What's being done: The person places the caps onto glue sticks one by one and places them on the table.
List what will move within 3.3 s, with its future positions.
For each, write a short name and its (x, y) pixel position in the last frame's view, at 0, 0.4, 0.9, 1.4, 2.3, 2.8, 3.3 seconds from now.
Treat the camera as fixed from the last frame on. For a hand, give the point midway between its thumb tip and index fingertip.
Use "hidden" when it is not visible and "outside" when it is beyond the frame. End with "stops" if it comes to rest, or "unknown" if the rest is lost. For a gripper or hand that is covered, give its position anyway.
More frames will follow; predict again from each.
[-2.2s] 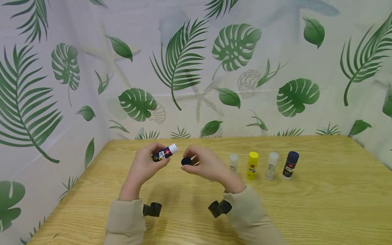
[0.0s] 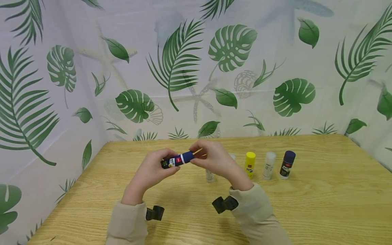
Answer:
dark blue glue stick: (173, 162) (174, 162) (176, 162) (177, 159) (183, 159) (185, 172) hidden
dark blue glue stick cap: (188, 157) (189, 156) (190, 156) (189, 152) (180, 146) (182, 160) hidden
right hand: (197, 155) (197, 154) (197, 152) (196, 149) (227, 162) (229, 166) unknown

